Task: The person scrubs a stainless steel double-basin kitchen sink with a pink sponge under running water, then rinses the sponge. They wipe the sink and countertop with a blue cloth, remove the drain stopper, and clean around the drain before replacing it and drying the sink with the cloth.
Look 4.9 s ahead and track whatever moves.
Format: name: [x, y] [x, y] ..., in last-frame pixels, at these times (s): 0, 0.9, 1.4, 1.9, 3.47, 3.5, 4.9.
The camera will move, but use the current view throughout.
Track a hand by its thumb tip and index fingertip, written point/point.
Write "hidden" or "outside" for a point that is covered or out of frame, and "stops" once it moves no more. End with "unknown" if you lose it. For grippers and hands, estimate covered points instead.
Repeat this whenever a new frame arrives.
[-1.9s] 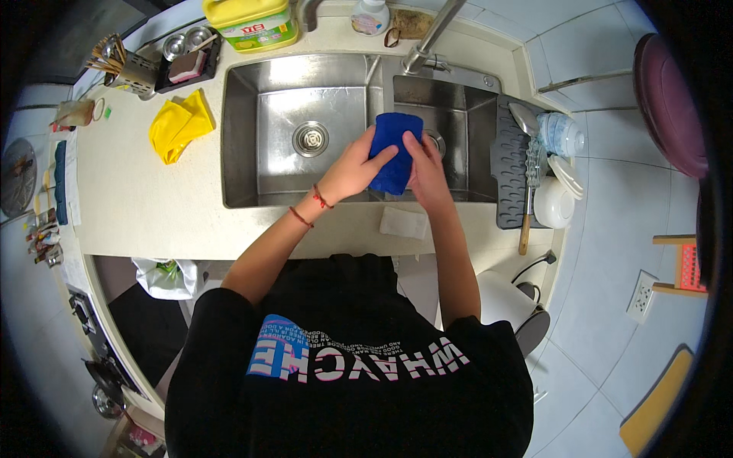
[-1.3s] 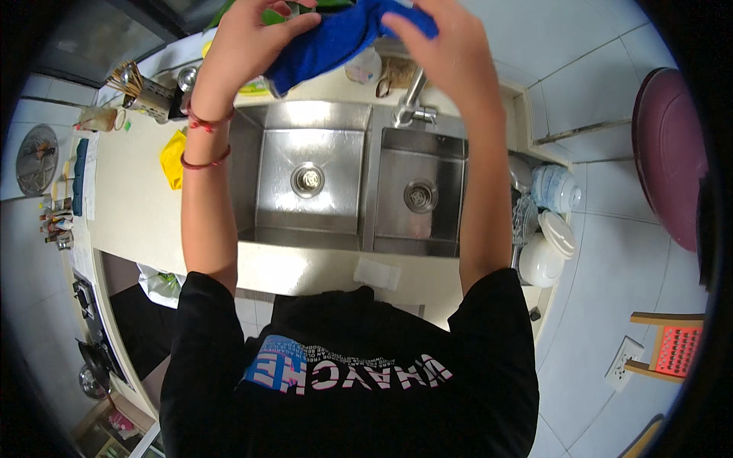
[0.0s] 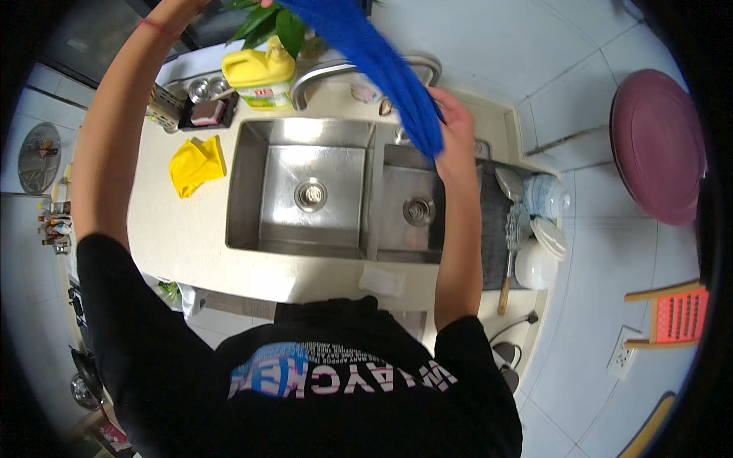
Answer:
blue cloth: [372, 57] [418, 229] [450, 192] [388, 194] [479, 257] [482, 238] [381, 186]
left hand: outside [411, 225]/[410, 218] [322, 240]/[325, 233] [299, 253]/[301, 253] [310, 248]/[308, 251] [310, 249]/[308, 252] [304, 248]/[301, 254]
right hand: [429, 106]/[428, 96] [417, 233]/[435, 217] [441, 191]/[454, 187] [376, 207]/[376, 196] [473, 248]/[473, 239] [477, 230]/[477, 223] [378, 194]/[380, 193]

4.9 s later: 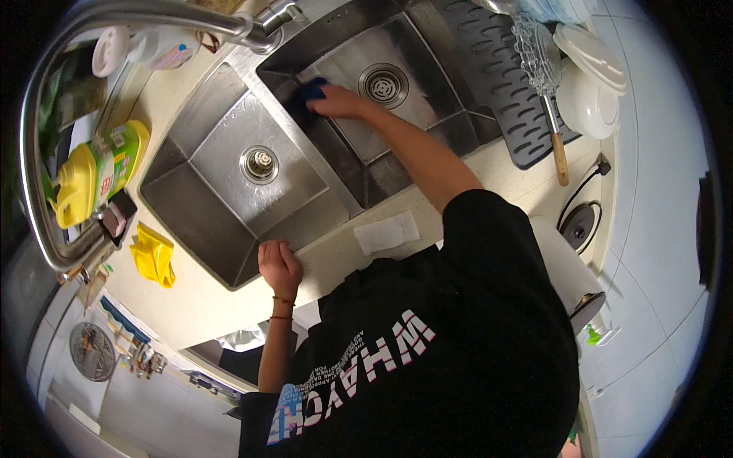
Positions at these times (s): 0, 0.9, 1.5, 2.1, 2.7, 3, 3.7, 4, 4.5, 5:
blue cloth: [308, 96] [380, 191] [443, 117] [385, 134] [341, 163] [287, 290] [189, 383] [142, 454] hidden [90, 434]
left hand: [283, 241]/[287, 246] [287, 245]/[289, 251] [289, 244]/[290, 249] [290, 245]/[291, 251] [282, 231]/[263, 224] [326, 306]/[273, 247] outside/[138, 437] unknown
right hand: [311, 110]/[316, 101] [365, 173]/[371, 165] [428, 145]/[429, 136] [400, 115]/[388, 109] [350, 175]/[335, 146] [300, 310]/[263, 244] [270, 335]/[258, 309] [240, 366]/[211, 333] [170, 452]/[123, 430] [267, 404]/[207, 374]

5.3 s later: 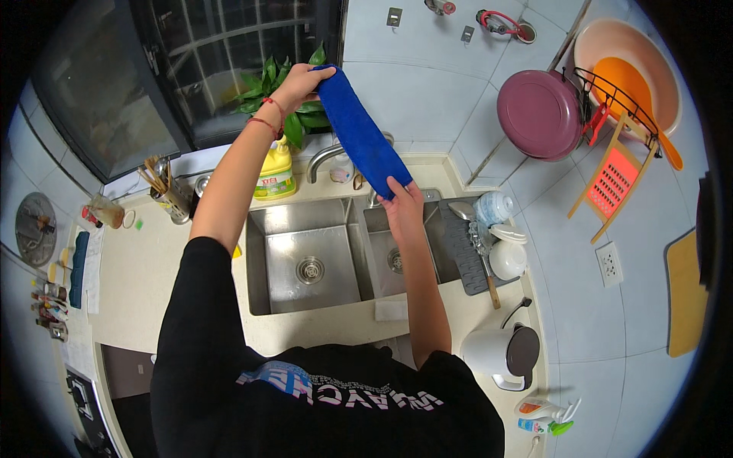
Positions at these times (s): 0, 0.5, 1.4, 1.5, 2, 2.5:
blue cloth: [360, 131] [355, 161] [333, 169] [331, 170] [323, 188] [325, 179]
left hand: [333, 70]/[333, 79] [355, 155]/[346, 141] [331, 170]/[323, 158] [328, 171]/[322, 157] [320, 189]/[310, 173] [327, 181]/[320, 167]
right hand: [389, 179]/[390, 171] [373, 218]/[381, 210] [378, 227]/[372, 227] [381, 243]/[374, 243] [374, 261]/[369, 264] [335, 186]/[341, 172]

